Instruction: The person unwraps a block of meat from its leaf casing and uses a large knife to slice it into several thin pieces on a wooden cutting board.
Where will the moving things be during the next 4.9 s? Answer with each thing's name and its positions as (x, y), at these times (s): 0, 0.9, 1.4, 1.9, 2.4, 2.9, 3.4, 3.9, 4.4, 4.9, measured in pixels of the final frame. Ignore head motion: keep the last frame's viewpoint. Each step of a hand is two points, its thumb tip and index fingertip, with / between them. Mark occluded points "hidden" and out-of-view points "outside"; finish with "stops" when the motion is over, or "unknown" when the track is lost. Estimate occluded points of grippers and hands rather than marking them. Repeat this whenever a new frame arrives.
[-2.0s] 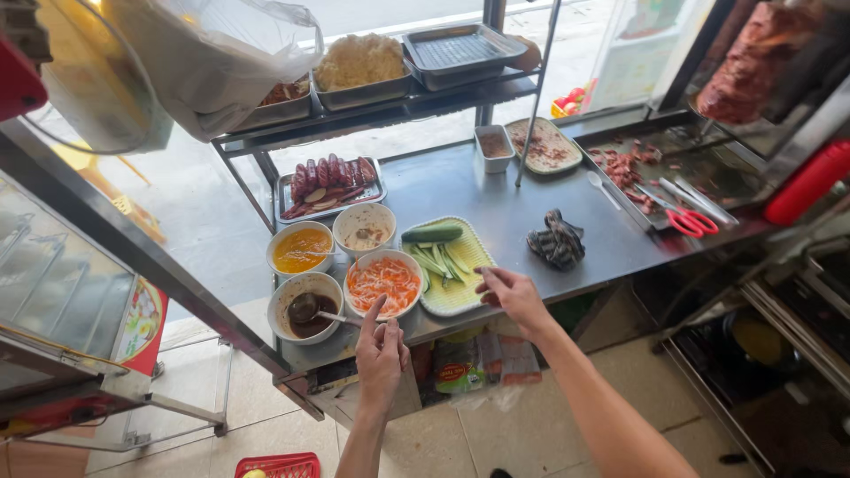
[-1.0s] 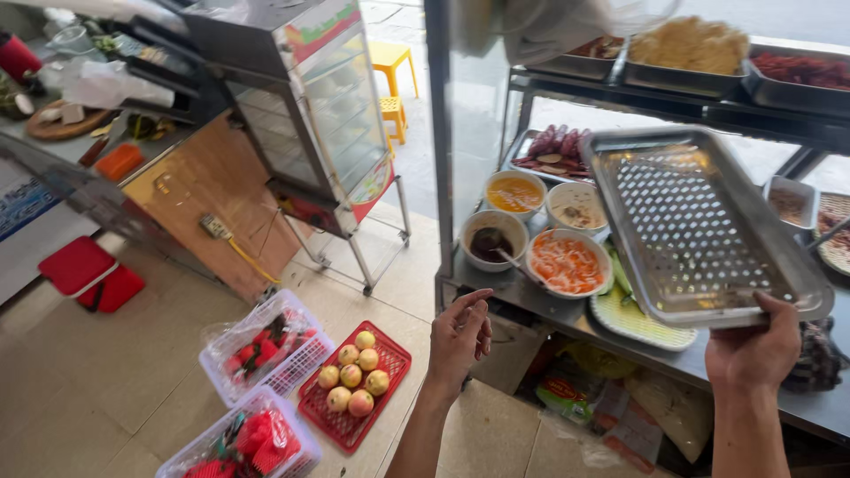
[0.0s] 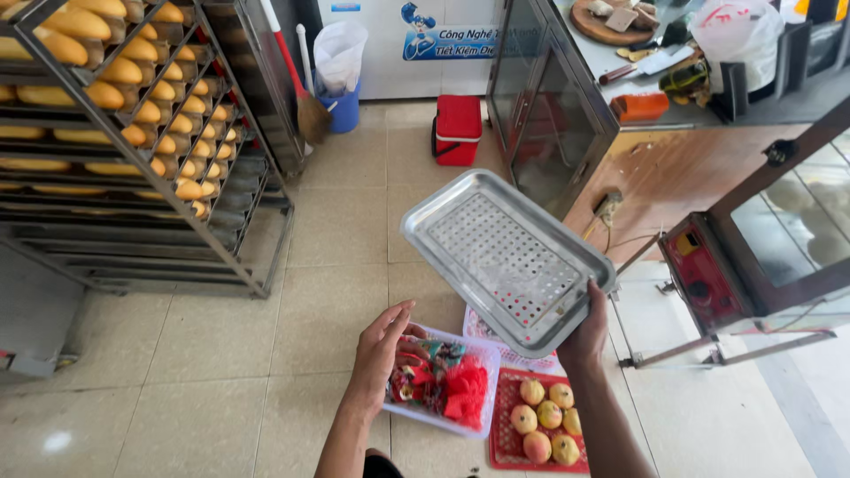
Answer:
perforated metal tray: (507, 260) (444, 68) outside outside outside outside outside stops
cleaver with wooden handle: (651, 64) (651, 64) (651, 64) (651, 64) (651, 64) (651, 64) (647, 78) (616, 38) (599, 38) outside
left hand: (407, 312)/(416, 304) (415, 69)/(422, 92) (511, 14)/(513, 22) outside (614, 8)/(603, 19) (597, 12)/(596, 17) (582, 36)/(605, 24) (592, 27)/(599, 25) (590, 14)/(605, 1) (581, 31)/(600, 22)
right hand: (596, 285)/(572, 269) (509, 120)/(502, 125) (563, 46)/(558, 53) (610, 21)/(612, 28) (612, 49)/(614, 57) (626, 63)/(629, 70) (614, 88)/(644, 88) (589, 46)/(604, 53) (581, 44)/(590, 53) (593, 7)/(610, 11)

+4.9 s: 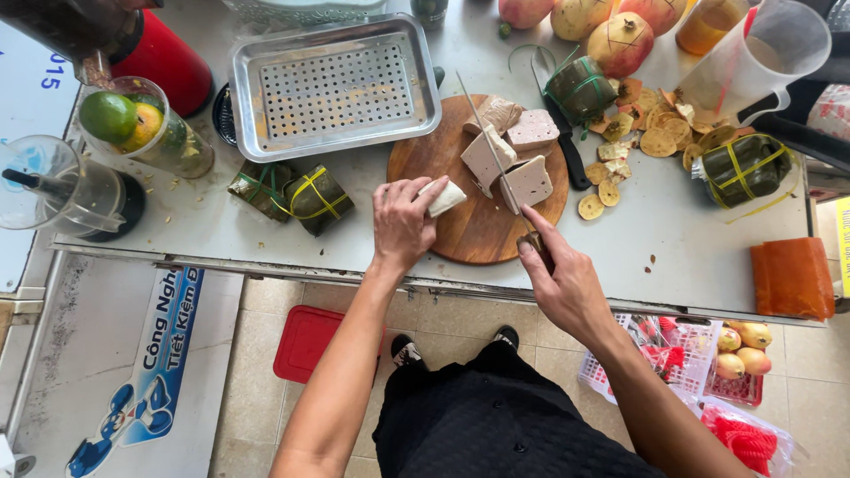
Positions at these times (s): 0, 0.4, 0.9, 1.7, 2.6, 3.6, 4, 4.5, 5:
cleaver with wooden handle: (498, 166) (482, 254) (449, 230) (505, 212) (477, 254) (465, 229) (486, 262) (486, 266) (480, 261)
pale rounded piece of pork roll: (444, 199) (349, 157) (324, 165) (431, 197) (451, 218) (447, 211) (453, 223) stops
left hand: (427, 214)/(443, 180) (356, 165)/(336, 133) (338, 167)/(313, 141) (437, 202)/(439, 171) (453, 239)/(441, 219) (454, 243)/(443, 220) stops
right hand: (523, 248)/(528, 204) (519, 309)/(514, 277) (497, 275)/(490, 251) (538, 268)/(535, 236) (512, 308)/(522, 275) (500, 279)/(507, 250) (524, 319)/(529, 286) (526, 325)/(530, 293) (521, 317)/(522, 287)

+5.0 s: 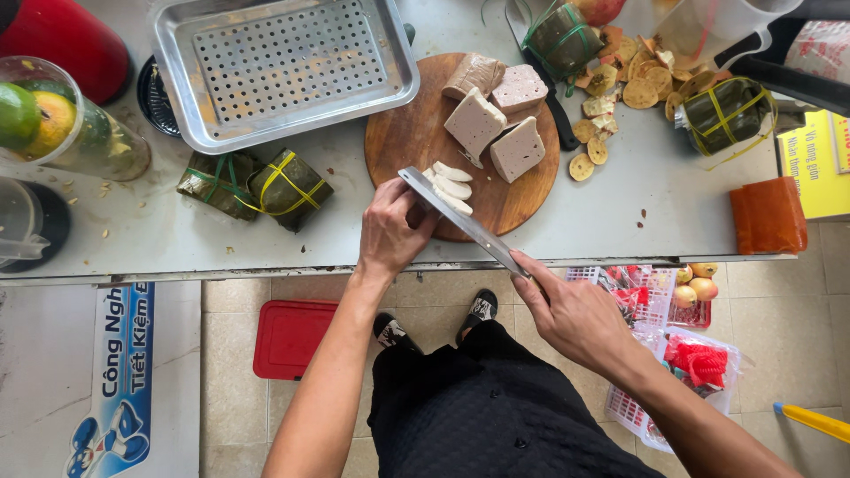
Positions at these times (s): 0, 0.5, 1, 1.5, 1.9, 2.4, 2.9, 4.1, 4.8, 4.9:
cleaver with wooden handle: (470, 228) (454, 212) (443, 192) (447, 204) (470, 234) (465, 233) (452, 218) (451, 213) (459, 225) (455, 222)
pale rounded piece of pork roll: (442, 190) (440, 173) (441, 164) (442, 170) (443, 176) (442, 177) (442, 174) (446, 169) stops
right hand: (518, 280)/(514, 248) (498, 263)/(498, 232) (486, 241)/(485, 213) (493, 252)/(492, 225) (517, 286)/(514, 256) (515, 285)/(508, 252) (504, 272)/(499, 244) (500, 262)/(492, 248) (505, 279)/(500, 260) (498, 272)/(492, 254)

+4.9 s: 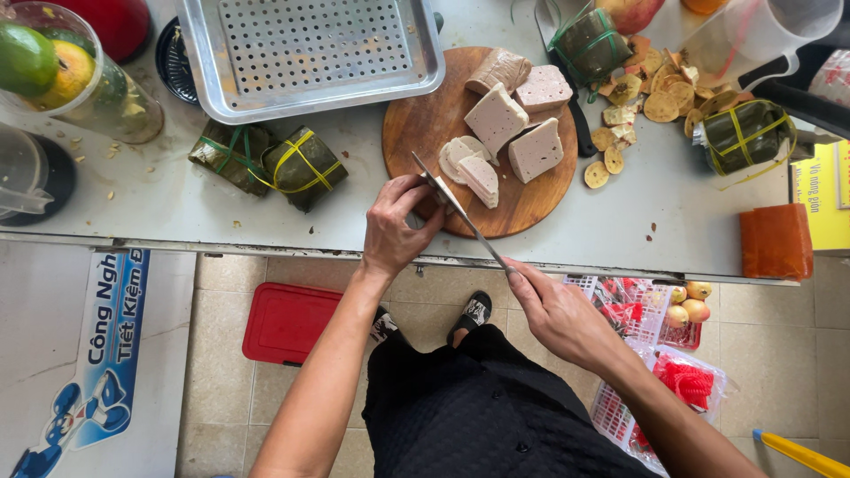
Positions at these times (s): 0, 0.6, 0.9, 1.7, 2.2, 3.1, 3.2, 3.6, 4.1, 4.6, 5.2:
cleaver with wooden handle: (469, 222) (482, 184) (493, 221) (531, 268) (479, 246) (276, 85) (324, 95) (533, 123) (507, 170) (469, 212) (469, 205)
pale rounded piece of pork roll: (466, 169) (464, 163) (460, 162) (459, 177) (464, 161) (169, 8) (172, 9) (215, 36) stops
square pink block of pork roll: (495, 118) (495, 118) (495, 118) (495, 118) (495, 118) (495, 118) (495, 118) (439, 89) (457, 166) (456, 186) (452, 187)
left hand: (442, 208)/(431, 188) (418, 153)/(413, 141) (445, 157)/(442, 164) (458, 156)/(451, 149) (474, 162)/(461, 138) (201, 5)/outside (214, 4)/outside (458, 141)/(461, 51) (460, 198)/(445, 137) (453, 209)/(439, 185) (454, 212)/(434, 186)
right hand: (511, 274)/(503, 256) (518, 250)/(523, 216) (512, 273)/(518, 233) (562, 323)/(542, 339) (499, 296)/(480, 311) (327, 109)/(336, 156) (388, 132)/(388, 176) (568, 183)/(546, 215) (526, 241)/(529, 204) (509, 273)/(515, 235) (510, 258)/(512, 226)

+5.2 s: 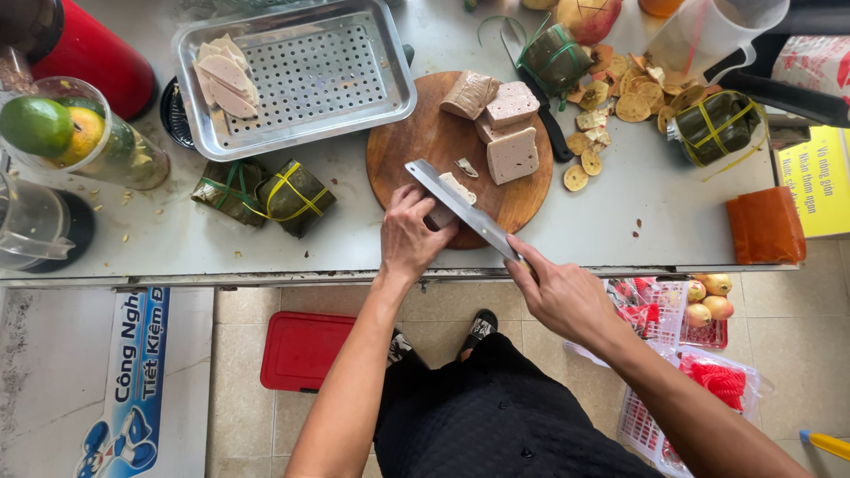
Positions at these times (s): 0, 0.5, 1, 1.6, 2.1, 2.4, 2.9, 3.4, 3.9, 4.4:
cleaver with wooden handle: (470, 216) (477, 237) (481, 240) (481, 243) (476, 241) (462, 222) (477, 242) (480, 248) (470, 230) (453, 218)
square pink block of pork roll: (448, 199) (448, 208) (453, 215) (453, 217) (452, 209) (451, 205) (452, 208) (459, 215) (469, 206) (464, 205)
right hand: (511, 264)/(513, 234) (523, 290)/(524, 257) (525, 293)/(525, 261) (526, 296)/(525, 265) (523, 295)/(520, 264) (502, 269)/(502, 241) (519, 288)/(515, 258) (527, 300)/(523, 269) (519, 281)/(515, 254) (498, 264)/(495, 238)

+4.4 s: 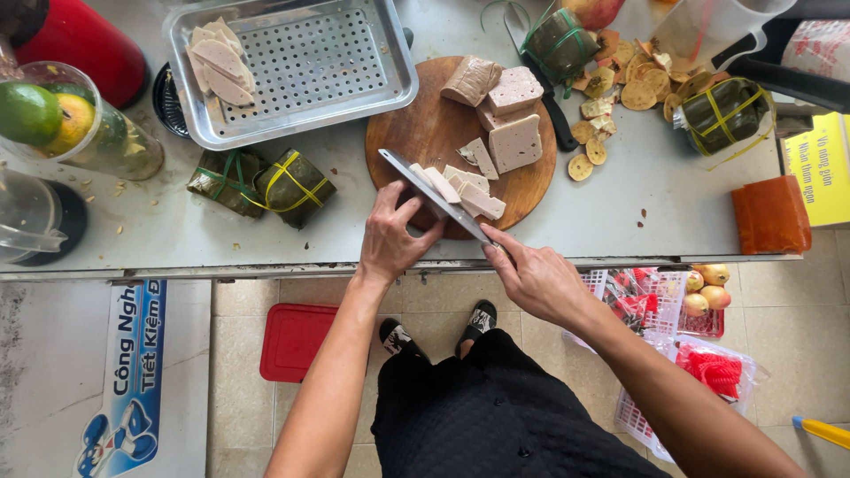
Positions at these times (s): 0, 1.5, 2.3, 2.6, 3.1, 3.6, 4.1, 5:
cleaver with wooden handle: (445, 204) (453, 203) (467, 238) (441, 193) (451, 215) (458, 220) (461, 200) (512, 223)
square pink block of pork roll: (458, 190) (454, 188) (456, 194) (453, 183) (454, 188) (455, 187) (458, 181) (446, 174)
left hand: (442, 222)/(425, 196) (436, 222)/(421, 194) (439, 223)/(418, 193) (439, 222)/(421, 197) (435, 220)/(421, 194) (435, 219)/(421, 195) (429, 209)/(411, 186) (390, 114)/(387, 101)
right hand: (491, 251)/(489, 224) (506, 260)/(499, 238) (520, 289)/(512, 262) (493, 240)/(488, 228) (501, 260)/(497, 250) (507, 268)/(504, 258) (508, 246)/(502, 253) (563, 282)/(544, 272)

